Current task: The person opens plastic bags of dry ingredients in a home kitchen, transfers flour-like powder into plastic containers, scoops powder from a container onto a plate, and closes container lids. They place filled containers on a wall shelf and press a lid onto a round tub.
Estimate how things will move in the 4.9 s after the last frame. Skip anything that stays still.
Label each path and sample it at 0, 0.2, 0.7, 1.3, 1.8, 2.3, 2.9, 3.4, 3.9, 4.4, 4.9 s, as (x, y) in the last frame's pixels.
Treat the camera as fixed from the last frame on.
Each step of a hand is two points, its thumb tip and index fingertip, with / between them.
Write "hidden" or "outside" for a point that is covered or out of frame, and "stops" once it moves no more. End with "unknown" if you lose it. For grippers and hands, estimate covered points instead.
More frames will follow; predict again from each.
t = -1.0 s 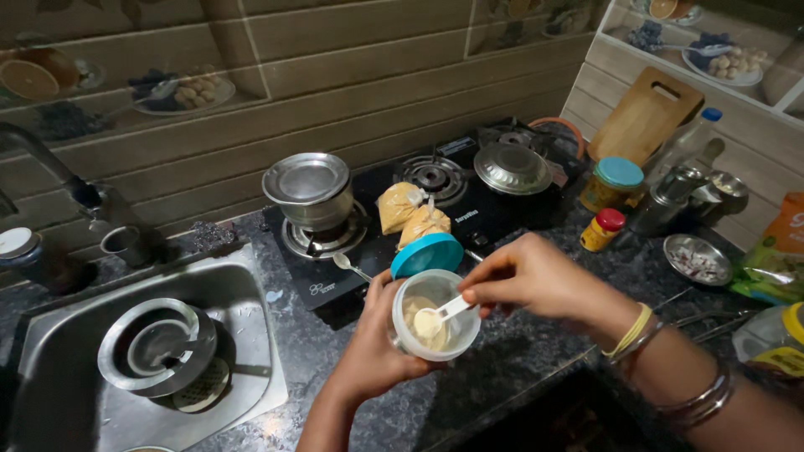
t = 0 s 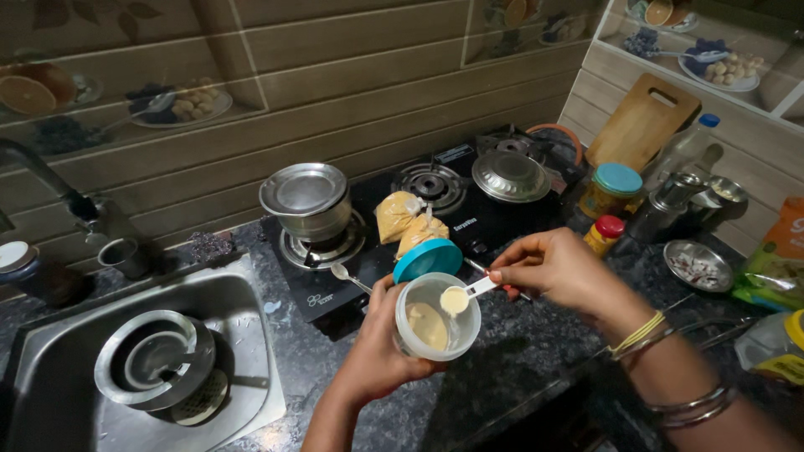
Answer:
clear plastic container: (436, 316) (438, 316) (442, 321) (477, 303) (452, 266) (450, 295) (455, 298) (491, 302) (709, 341) outside outside
teal plastic lid: (427, 260) (431, 260) (434, 267) (477, 247) (470, 217) (465, 289) (471, 287) (504, 282) (729, 321) outside outside
small white scoop: (465, 294) (463, 296) (450, 320) (473, 305) (450, 270) hidden hidden hidden hidden hidden hidden
left hand: (442, 367)/(425, 284) (445, 365)/(428, 284) (445, 372)/(430, 290) (467, 358)/(469, 269) (447, 319)/(443, 231) (447, 339)/(449, 248) (462, 342)/(450, 254) (511, 341)/(488, 262) (729, 386)/(705, 293) outside outside
right hand: (497, 274)/(495, 272) (488, 276)/(487, 273) (470, 304)/(469, 293) (485, 216)/(472, 241) (490, 227)/(480, 209) (484, 335)/(429, 253) (479, 334)/(438, 245) (489, 307)/(488, 247) (694, 346)/(732, 281) outside outside

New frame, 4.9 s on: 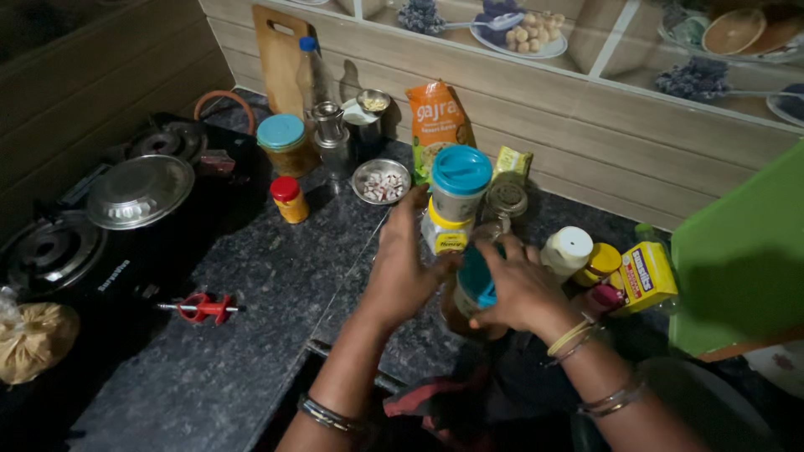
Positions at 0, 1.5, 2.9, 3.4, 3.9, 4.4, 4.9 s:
clear plastic container: (479, 291) hidden hidden hidden hidden (200, 416) hidden
teal plastic lid: (485, 272) hidden hidden hidden hidden (363, 329) (363, 329)
yellow tub with red lid: hidden outside outside outside outside outside (8, 337)
left hand: (456, 261)/(421, 184) outside outside outside outside outside (30, 324)/(78, 290)
right hand: (480, 326)/(478, 239) outside outside unknown

